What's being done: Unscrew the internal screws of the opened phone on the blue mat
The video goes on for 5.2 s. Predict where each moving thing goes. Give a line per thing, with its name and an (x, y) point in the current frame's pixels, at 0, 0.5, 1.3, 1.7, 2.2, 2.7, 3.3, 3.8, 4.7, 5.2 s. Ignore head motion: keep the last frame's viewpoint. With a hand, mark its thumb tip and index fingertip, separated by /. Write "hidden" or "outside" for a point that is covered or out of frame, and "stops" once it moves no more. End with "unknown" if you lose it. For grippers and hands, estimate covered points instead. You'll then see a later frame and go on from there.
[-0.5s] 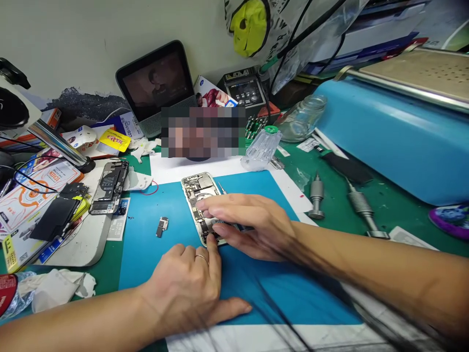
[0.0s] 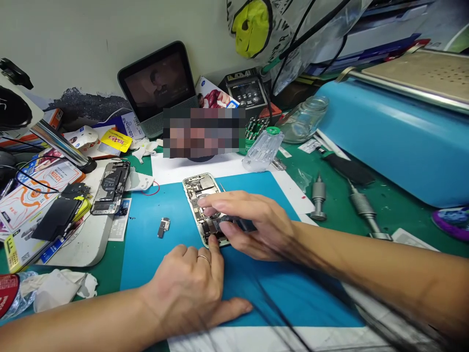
dark-handled precision screwdriver: (230, 224) (226, 222) (231, 216) (231, 201) (230, 202) (231, 228) (238, 228) (237, 212) (233, 214) (221, 228)
left hand: (251, 303)/(215, 245) (258, 305)/(217, 241) (258, 301)/(215, 254) (254, 300)/(213, 245) (259, 301)/(217, 240) (251, 298)/(227, 246) (251, 300)/(221, 240) (251, 301)/(219, 238) (252, 306)/(246, 260) outside/(266, 290)
right hand: (225, 222)/(211, 209) (226, 219)/(208, 206) (215, 220)/(209, 197) (218, 209)/(219, 180) (216, 209)/(220, 179) (221, 233)/(220, 225) (220, 232)/(216, 228) (222, 220)/(238, 191) (220, 223)/(236, 200) (208, 237)/(200, 228)

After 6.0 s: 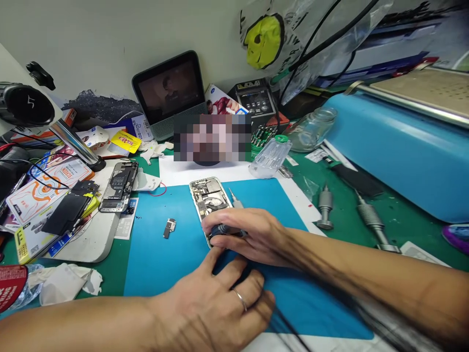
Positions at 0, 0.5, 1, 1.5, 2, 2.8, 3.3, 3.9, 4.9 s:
right hand: (215, 239)/(206, 231) (220, 237)/(210, 219) (217, 235)/(206, 218) (219, 235)/(208, 213) (219, 233)/(204, 214) (216, 238)/(204, 217) (220, 234)/(206, 219) (213, 239)/(203, 218) (217, 235)/(206, 214)

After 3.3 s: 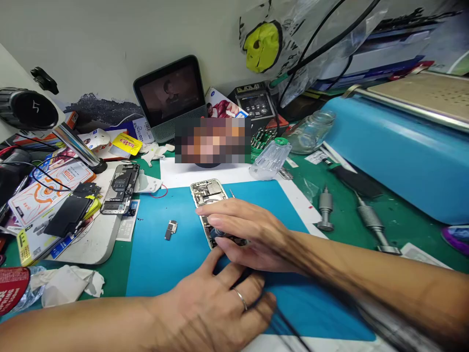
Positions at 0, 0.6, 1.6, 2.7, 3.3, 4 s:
dark-handled precision screwdriver: (219, 233) (219, 230) (221, 228) (230, 217) (226, 218) (222, 226)
right hand: (221, 235)/(207, 220) (214, 239)/(205, 219) (218, 236)/(208, 215) (222, 228)/(225, 196) (222, 228)/(222, 198) (219, 236)/(212, 213)

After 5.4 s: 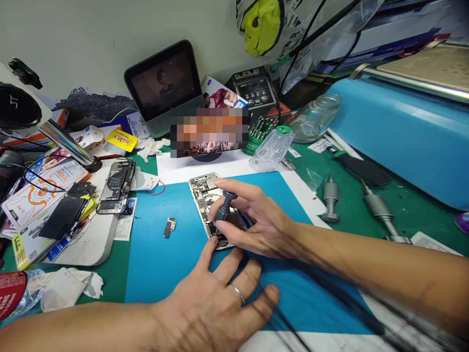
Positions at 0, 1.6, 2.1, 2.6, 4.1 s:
dark-handled precision screwdriver: (224, 209) hidden hidden hidden (227, 186)
light blue-grey precision screwdriver: hidden (243, 208) (243, 208) (256, 201) (261, 187)
right hand: (220, 223)/(214, 185) (246, 196)/(240, 200) (242, 208)/(247, 211) (243, 197)/(225, 191) (246, 186)/(249, 179)

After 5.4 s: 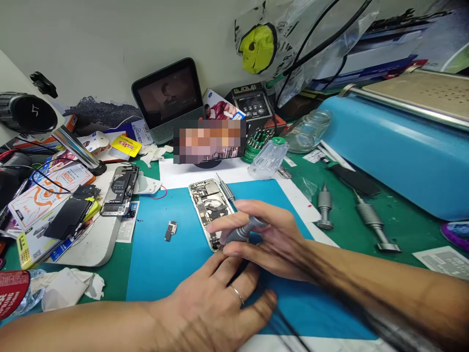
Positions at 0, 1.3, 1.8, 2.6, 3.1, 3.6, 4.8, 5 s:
light blue-grey precision screwdriver: (242, 233) (242, 234) (241, 237) (239, 230) (236, 232) (235, 233) (230, 242) (232, 237)
left hand: outside/(276, 291) (261, 319)/(275, 289) (265, 343)/(274, 290) outside/(275, 292) outside/(274, 291) outside/(273, 291) outside/(276, 293) outside/(273, 291)
right hand: (229, 247)/(241, 205) (235, 249)/(240, 217) (235, 247)/(242, 218) (231, 240)/(232, 210) (229, 243)/(230, 212) (229, 243)/(229, 216) (232, 247)/(216, 238) (225, 246)/(216, 232)

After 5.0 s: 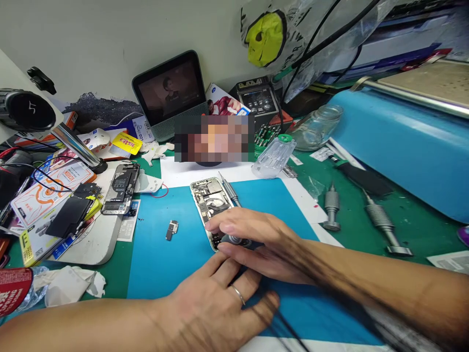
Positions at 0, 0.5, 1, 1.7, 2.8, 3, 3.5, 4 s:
light blue-grey precision screwdriver: (235, 240) (236, 235) (239, 228) (238, 230) (233, 240) (234, 239) (237, 236) (232, 241)
right hand: (228, 248)/(218, 235) (230, 238)/(210, 224) (229, 238)/(230, 210) (230, 240)/(225, 213) (236, 250)/(221, 230) (235, 244)/(222, 226) (231, 241)/(221, 217) (225, 247)/(215, 235)

